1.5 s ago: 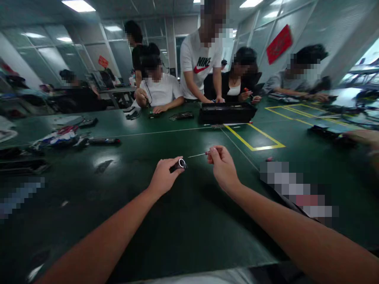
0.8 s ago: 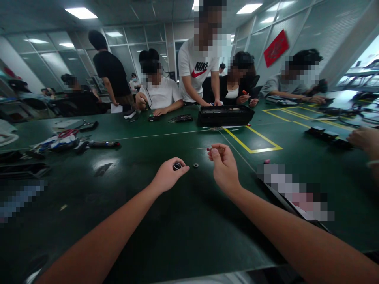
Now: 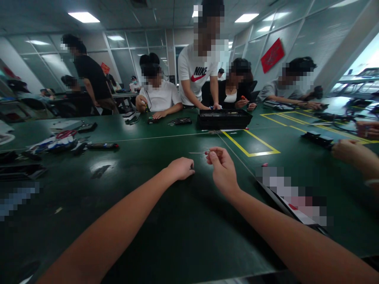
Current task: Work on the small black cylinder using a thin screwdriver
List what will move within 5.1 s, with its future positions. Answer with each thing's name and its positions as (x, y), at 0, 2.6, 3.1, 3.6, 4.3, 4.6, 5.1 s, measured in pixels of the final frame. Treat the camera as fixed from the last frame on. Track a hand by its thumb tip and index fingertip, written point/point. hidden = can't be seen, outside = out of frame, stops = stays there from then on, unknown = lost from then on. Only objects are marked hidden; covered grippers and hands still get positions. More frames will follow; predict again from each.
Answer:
small black cylinder with silver rim: (192, 166) hidden hidden (33, 193) (169, 166) (170, 171) (172, 170)
thin screwdriver with red handle: (205, 153) (201, 157) (200, 158) (200, 159) (196, 162) (192, 164) (190, 166)
right hand: (212, 152)/(210, 151) (206, 154)/(204, 154) (206, 154)/(204, 155) (205, 155)/(203, 156) (202, 158)/(199, 158) (197, 163)/(193, 161) (195, 164)/(192, 163)

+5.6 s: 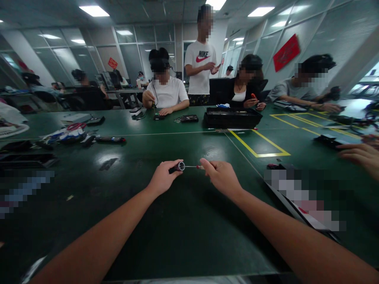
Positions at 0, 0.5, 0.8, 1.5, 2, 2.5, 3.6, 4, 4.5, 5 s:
thin screwdriver with red handle: (197, 166) (196, 165) (197, 168) (200, 169) (199, 166) (205, 161) (204, 162) (201, 164) (205, 162) (208, 159)
left hand: (180, 172)/(183, 161) (179, 171)/(182, 160) (180, 172)/(183, 161) (183, 175)/(186, 165) (182, 174)/(185, 163) (183, 173)/(187, 163) (185, 174)/(187, 163) (185, 174)/(188, 164) (184, 173)/(186, 162) (189, 173)/(187, 167)
right hand: (201, 160)/(206, 176) (198, 166)/(198, 167) (200, 163)/(195, 168) (201, 164)/(198, 160) (203, 162)/(203, 159) (212, 152)/(210, 157) (209, 157)/(207, 160) (206, 160)/(204, 162) (209, 157)/(207, 160) (212, 155)/(209, 157)

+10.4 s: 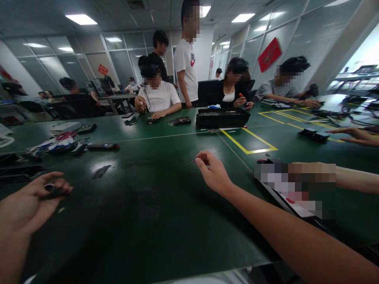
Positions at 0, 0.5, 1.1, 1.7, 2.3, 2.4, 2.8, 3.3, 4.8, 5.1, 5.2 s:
small black cylinder with silver rim: (54, 191) (166, 166) (175, 173) stops
thin screwdriver with red handle: (195, 161) (195, 169) (194, 165) (193, 165) (192, 167) (192, 167) (194, 169) (193, 168) (193, 166) (191, 167) (192, 168)
left hand: (63, 180)/(67, 172) (171, 171)/(169, 160) (180, 178)/(180, 166) stops
right hand: (197, 159)/(195, 158) (195, 161)/(196, 165) (199, 162)/(197, 160) (197, 161)/(196, 161) (193, 161)/(200, 172) (193, 162)/(197, 169) (197, 159)/(193, 165) (197, 160)/(192, 160) (195, 158)/(202, 171) (194, 164)/(193, 166) (194, 161)/(193, 169)

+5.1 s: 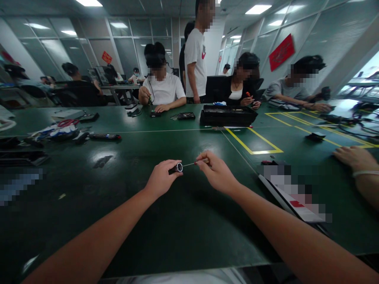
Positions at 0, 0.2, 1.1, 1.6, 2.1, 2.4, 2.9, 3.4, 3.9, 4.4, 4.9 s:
thin screwdriver with red handle: (195, 163) (196, 165) (205, 159) (199, 159) (198, 161) (196, 164) (197, 163) (198, 162) (204, 158) (200, 159) (198, 162)
right hand: (198, 161)/(197, 162) (199, 158)/(197, 166) (211, 149)/(208, 157) (207, 150)/(203, 155) (202, 152)/(204, 165) (198, 156)/(204, 170) (200, 155)/(197, 163) (203, 156)/(197, 153) (210, 148)/(208, 155) (204, 151)/(201, 156) (200, 156)/(199, 162)

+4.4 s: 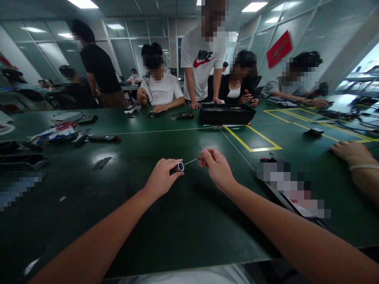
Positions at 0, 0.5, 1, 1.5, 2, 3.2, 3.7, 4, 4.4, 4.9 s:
small black cylinder with silver rim: (178, 167) (177, 169) (177, 167) (176, 166) (176, 166) (176, 166) (176, 168) (177, 167) (176, 166) (168, 159)
left hand: (182, 172)/(184, 160) (181, 173)/(182, 161) (180, 172)/(182, 161) (178, 170)/(181, 159) (180, 172)/(181, 159) (180, 171)/(181, 159) (180, 172)/(182, 160) (181, 173)/(182, 161) (179, 169)/(181, 158) (171, 159)/(171, 150)
right hand: (202, 150)/(200, 155) (198, 155)/(198, 161) (202, 156)/(198, 153) (206, 148)/(204, 154) (201, 152)/(199, 155) (197, 155)/(202, 169) (200, 154)/(194, 156) (199, 157)/(198, 153) (206, 148)/(205, 155) (206, 150)/(204, 149)

